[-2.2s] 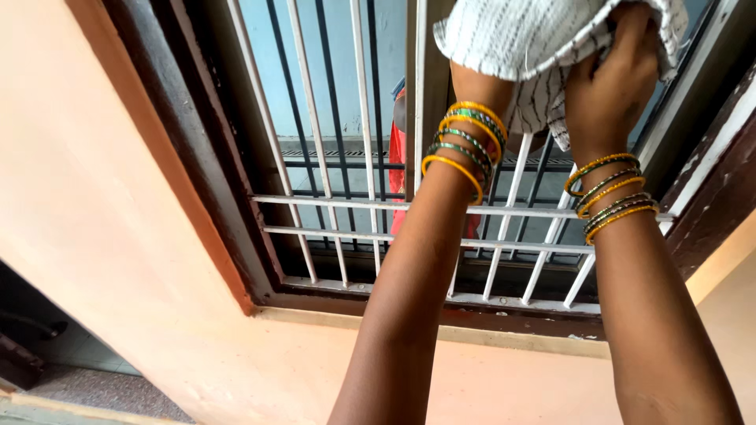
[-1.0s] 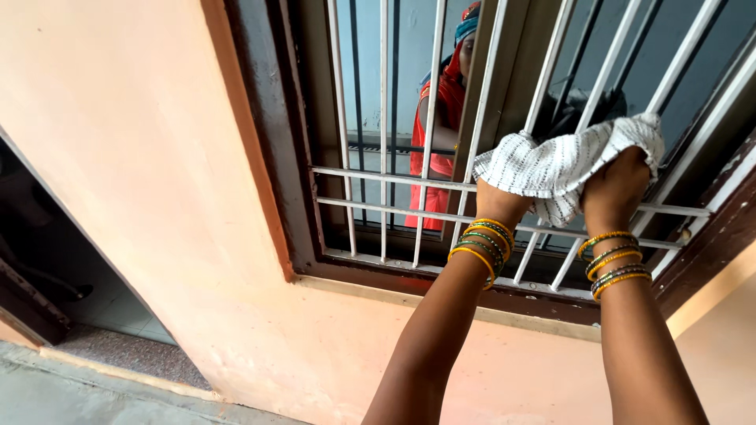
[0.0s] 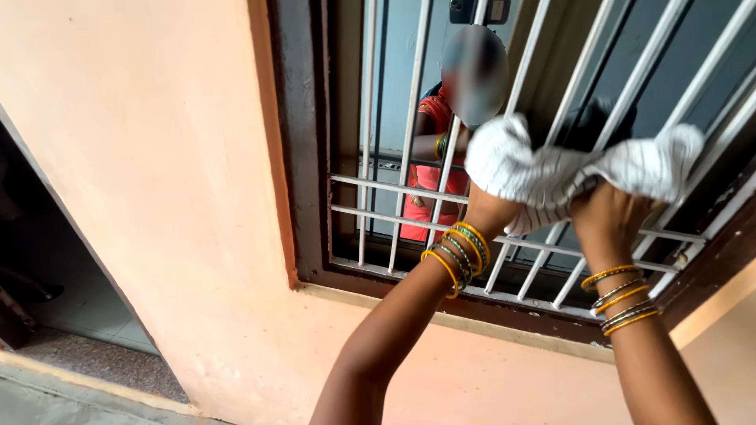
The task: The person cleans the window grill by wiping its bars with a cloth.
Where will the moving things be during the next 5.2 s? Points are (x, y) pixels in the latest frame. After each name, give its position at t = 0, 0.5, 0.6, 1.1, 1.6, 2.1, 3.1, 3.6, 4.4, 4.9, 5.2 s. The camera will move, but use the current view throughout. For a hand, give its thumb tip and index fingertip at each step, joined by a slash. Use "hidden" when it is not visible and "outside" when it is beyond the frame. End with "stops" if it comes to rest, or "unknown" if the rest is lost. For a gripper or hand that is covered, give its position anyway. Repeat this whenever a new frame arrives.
white striped cloth: (569, 175) (545, 13) (557, 20) (511, 94) (491, 150) (490, 157) (489, 158) (488, 161) (465, 192) (427, 112) outside
left hand: (545, 166)/(530, 158) (525, 33)/(514, 26) (513, 27)/(503, 24) (486, 108)/(494, 77) (475, 156)/(484, 130) (474, 160)/(477, 135) (483, 156)/(486, 141) (477, 161)/(489, 140) (453, 196)/(463, 188) (411, 115)/(405, 92) outside
right hand: (589, 193)/(596, 180) (570, 17)/(566, 30) (562, 19)/(559, 26) (511, 79)/(542, 57) (494, 153)/(514, 126) (487, 159)/(500, 141) (488, 167)/(500, 154) (487, 166)/(501, 150) (476, 198)/(485, 185) (451, 116)/(472, 85) outside

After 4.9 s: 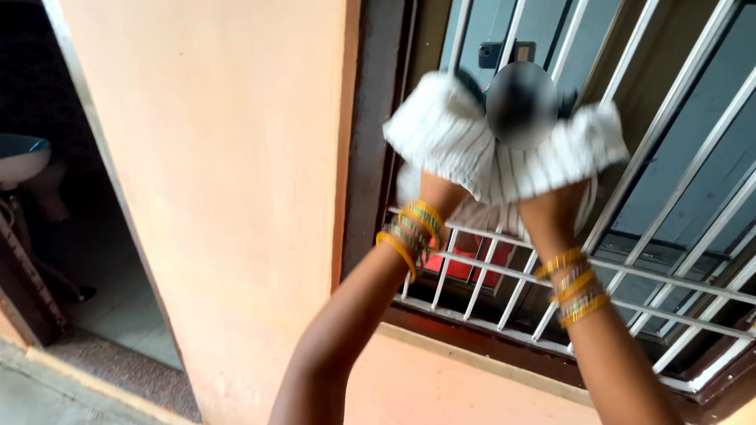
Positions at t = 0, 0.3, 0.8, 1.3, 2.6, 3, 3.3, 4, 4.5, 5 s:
white striped cloth: (499, 156) (531, 7) (548, 13) (524, 42) (464, 200) (463, 208) (469, 220) (613, 272) (718, 255) (714, 280)
left hand: (481, 157)/(477, 135) (534, 32)/outside (544, 0)/outside (502, 29)/(497, 36) (460, 201)/(453, 190) (461, 205)/(454, 186) (454, 199)/(446, 191) (623, 302)/(645, 270) (727, 268)/(727, 244) (701, 278)/(690, 266)
right hand: (525, 162)/(549, 136) outside outside/(615, 0) (590, 30)/(596, 29) (494, 198)/(496, 192) (504, 224)/(497, 220) (508, 247)/(510, 244) (650, 326)/(652, 329) outside (735, 274)/(731, 267)

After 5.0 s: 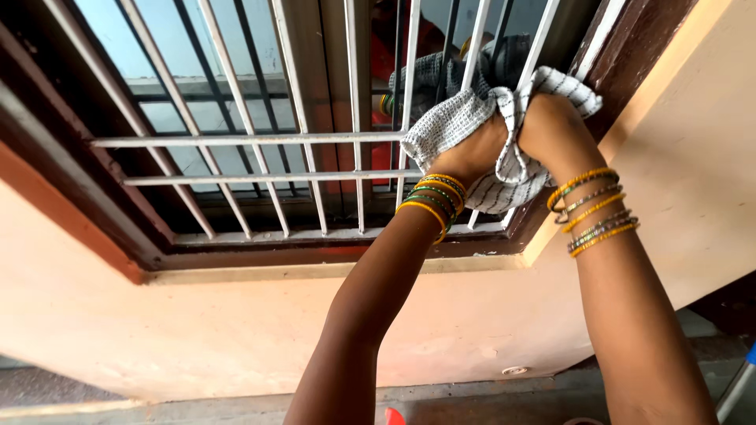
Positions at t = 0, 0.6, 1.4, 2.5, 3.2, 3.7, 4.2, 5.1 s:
white striped cloth: (506, 130) (490, 133) (413, 158) (389, 187) (308, 157) (312, 153) (255, 106) (256, 123)
left hand: (496, 131)/(486, 120) (488, 173)/(484, 143) (420, 149)/(416, 124) (373, 205)/(365, 166) (332, 168)/(323, 135) (325, 173)/(315, 139) (248, 90)/(188, 46) (262, 124)/(252, 107)
right hand: (519, 118)/(517, 110) (520, 151)/(524, 146) (435, 131)/(435, 127) (419, 167)/(414, 154) (320, 138)/(325, 111) (324, 155)/(330, 130) (278, 58)/(268, 56) (258, 115)/(257, 104)

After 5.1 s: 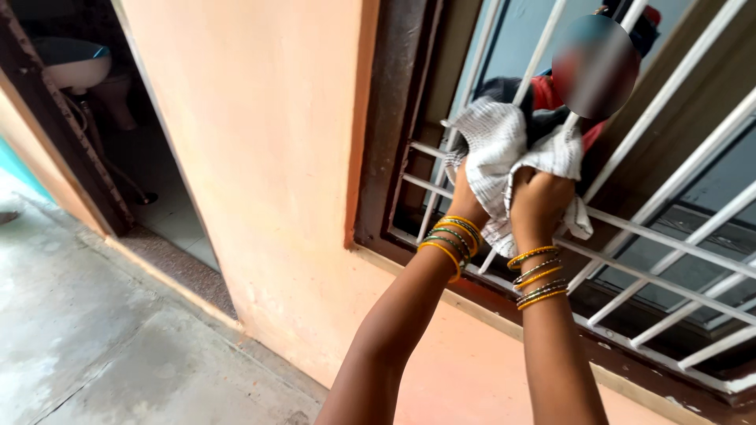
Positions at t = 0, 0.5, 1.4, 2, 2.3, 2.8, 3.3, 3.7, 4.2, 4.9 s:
white striped cloth: (514, 165) (506, 82) (502, 117) (480, 142) (480, 144) (507, 158) outside outside (703, 143) (644, 222)
left hand: (514, 167)/(511, 150) (505, 114)/(499, 96) (491, 117)/(487, 104) (459, 137)/(453, 121) (470, 142)/(470, 130) (492, 147)/(476, 114) (736, 85)/(740, 17) (719, 95)/(727, 73) (668, 146)/(675, 113) (635, 200)/(632, 178)
right hand: (528, 161)/(532, 152) (530, 79)/(538, 68) (510, 108)/(521, 99) (485, 152)/(492, 147) (480, 154)/(489, 144) (520, 183)/(522, 170) outside outside (723, 140)/outside (662, 245)/(697, 236)

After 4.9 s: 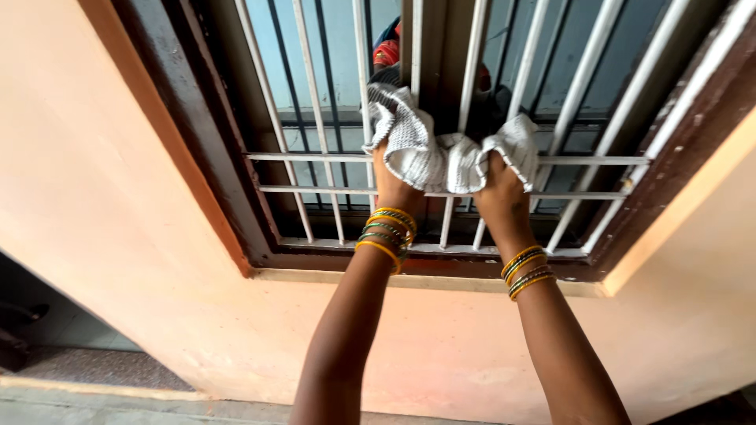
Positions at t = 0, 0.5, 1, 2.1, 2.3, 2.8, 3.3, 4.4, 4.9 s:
white striped cloth: (449, 153) (464, 224) (588, 87) (690, 39) (656, 58) (577, 80) (570, 110) (543, 106) (428, 155)
left hand: (431, 140)/(425, 123) (449, 217)/(442, 195) (555, 55)/(527, 19) (584, 10)/(581, 12) (571, 28)/(569, 27) (534, 109)/(534, 93) (542, 137)/(547, 117) (567, 83)/(590, 68) outside
right hand: (471, 166)/(488, 150) (493, 260)/(499, 243) (611, 132)/(651, 97) (638, 18)/(642, 4) (619, 37)/(621, 31) (582, 110)/(580, 112) (569, 146)/(577, 139) (576, 151)/(597, 126) (510, 81)/(540, 32)

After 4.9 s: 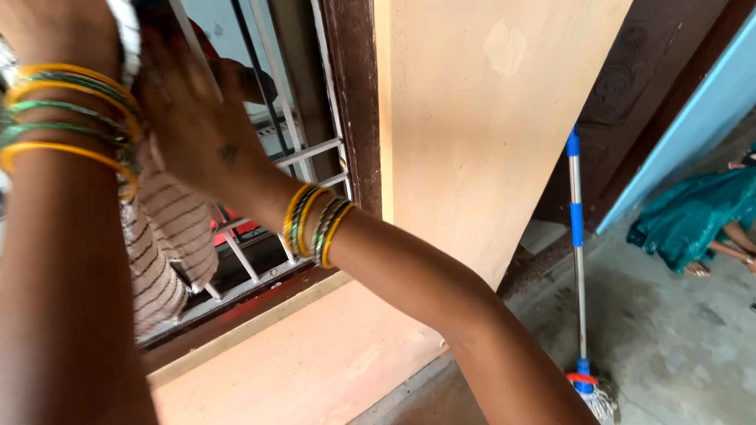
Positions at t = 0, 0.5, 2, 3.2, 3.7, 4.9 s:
white striped cloth: (159, 224) (154, 167) (209, 56) (240, 179) (294, 208) hidden
left hand: (79, 10)/(74, 3) (103, 24)/(95, 18) (101, 6)/(101, 24) (230, 205)/(207, 189) (308, 261)/(300, 230) unknown
right hand: (156, 130)/(143, 71) (195, 187)/(191, 164) (300, 58)/(237, 97) (252, 176)/(265, 145) (280, 230)/(294, 197) unknown

